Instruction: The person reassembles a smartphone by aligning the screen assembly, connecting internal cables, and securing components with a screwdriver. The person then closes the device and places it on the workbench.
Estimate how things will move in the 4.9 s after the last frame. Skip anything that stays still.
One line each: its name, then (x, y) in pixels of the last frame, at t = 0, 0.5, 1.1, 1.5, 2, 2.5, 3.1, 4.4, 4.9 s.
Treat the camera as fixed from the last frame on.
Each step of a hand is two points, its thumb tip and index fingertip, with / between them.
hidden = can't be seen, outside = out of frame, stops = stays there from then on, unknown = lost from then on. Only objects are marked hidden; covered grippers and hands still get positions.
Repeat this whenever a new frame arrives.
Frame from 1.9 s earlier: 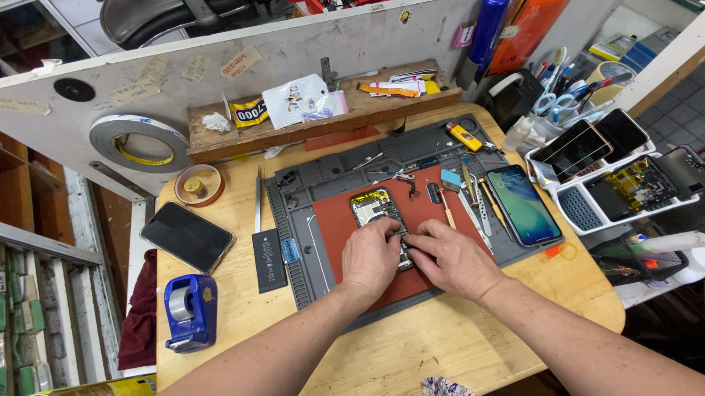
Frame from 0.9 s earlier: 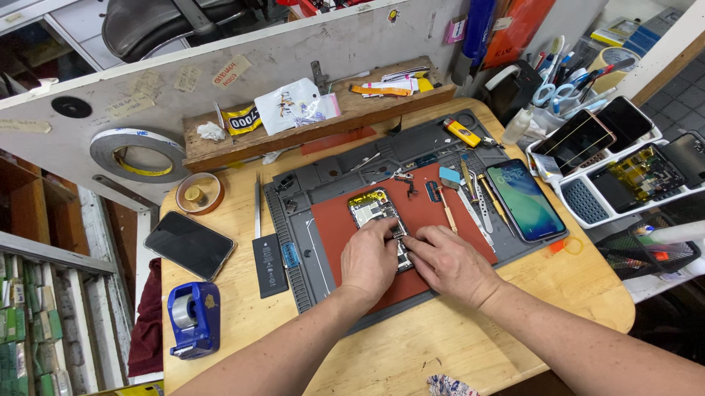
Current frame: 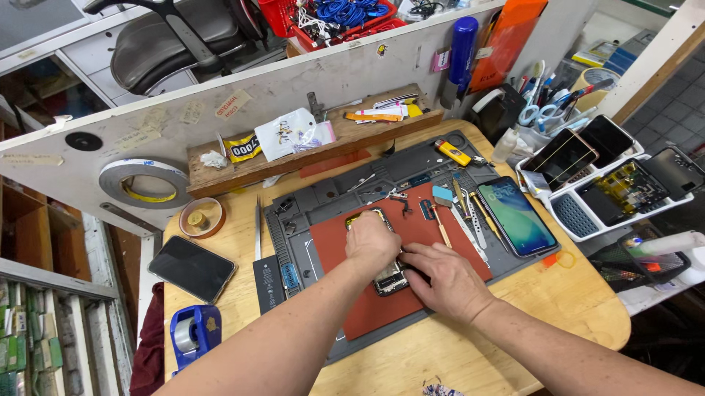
left hand: (394, 240)/(379, 231) (394, 245)/(382, 243) (379, 242)/(374, 242) (358, 245)/(363, 244) (361, 239)/(371, 236) (362, 239)/(369, 236) (370, 232)/(372, 231) (363, 230)/(366, 230) (364, 231)/(365, 230)
right hand: (409, 275)/(404, 256) (410, 276)/(405, 258) (397, 239)/(401, 228) (399, 241)/(404, 232) (392, 247)/(398, 234) (382, 241)/(385, 238) (383, 238)/(380, 239) (376, 249)/(385, 235) (378, 245)/(388, 238)

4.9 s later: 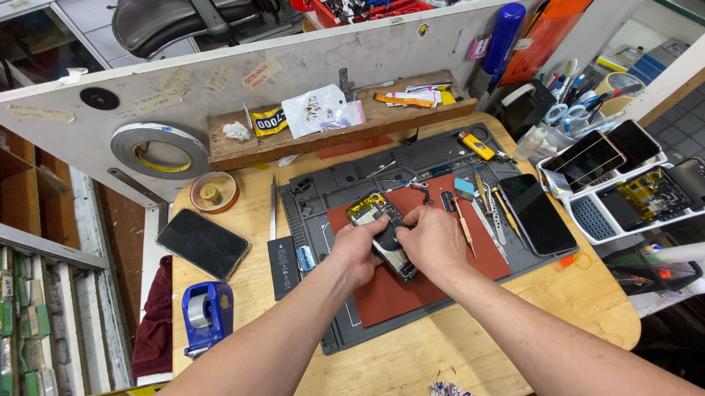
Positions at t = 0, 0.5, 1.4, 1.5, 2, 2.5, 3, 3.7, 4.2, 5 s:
left hand: (384, 216)/(384, 215) (383, 215)/(382, 216) (389, 213)/(386, 215) (388, 214)/(387, 215) (391, 217)/(385, 216) (392, 219)/(383, 218) (389, 217)/(383, 215) (394, 228)/(386, 218) stops
right hand: (400, 231)/(408, 224) (397, 232)/(409, 224) (402, 231)/(413, 231) (401, 230)/(415, 221) (397, 224)/(399, 220) (411, 223)/(402, 226) (411, 234)/(403, 224) stops

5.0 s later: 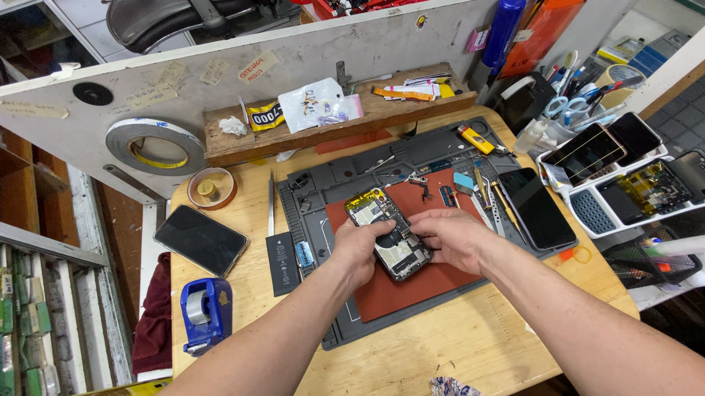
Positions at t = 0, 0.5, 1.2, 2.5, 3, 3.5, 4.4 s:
slim copper-colored pry tool: hidden hidden hidden (429, 192) (437, 195) (426, 199) (405, 207)
left hand: (392, 223)/(383, 213) (379, 237)/(383, 235) (370, 244)/(377, 248) (410, 266)/(401, 231) (405, 257)/(397, 236) (376, 226)/(377, 211) (362, 217)/(360, 196)
right hand: (415, 230)/(408, 224) (424, 220)/(413, 208) (422, 241)/(422, 211) (427, 192)/(429, 194) (428, 193)/(433, 193) (422, 190)/(414, 186) (391, 222)/(399, 212)

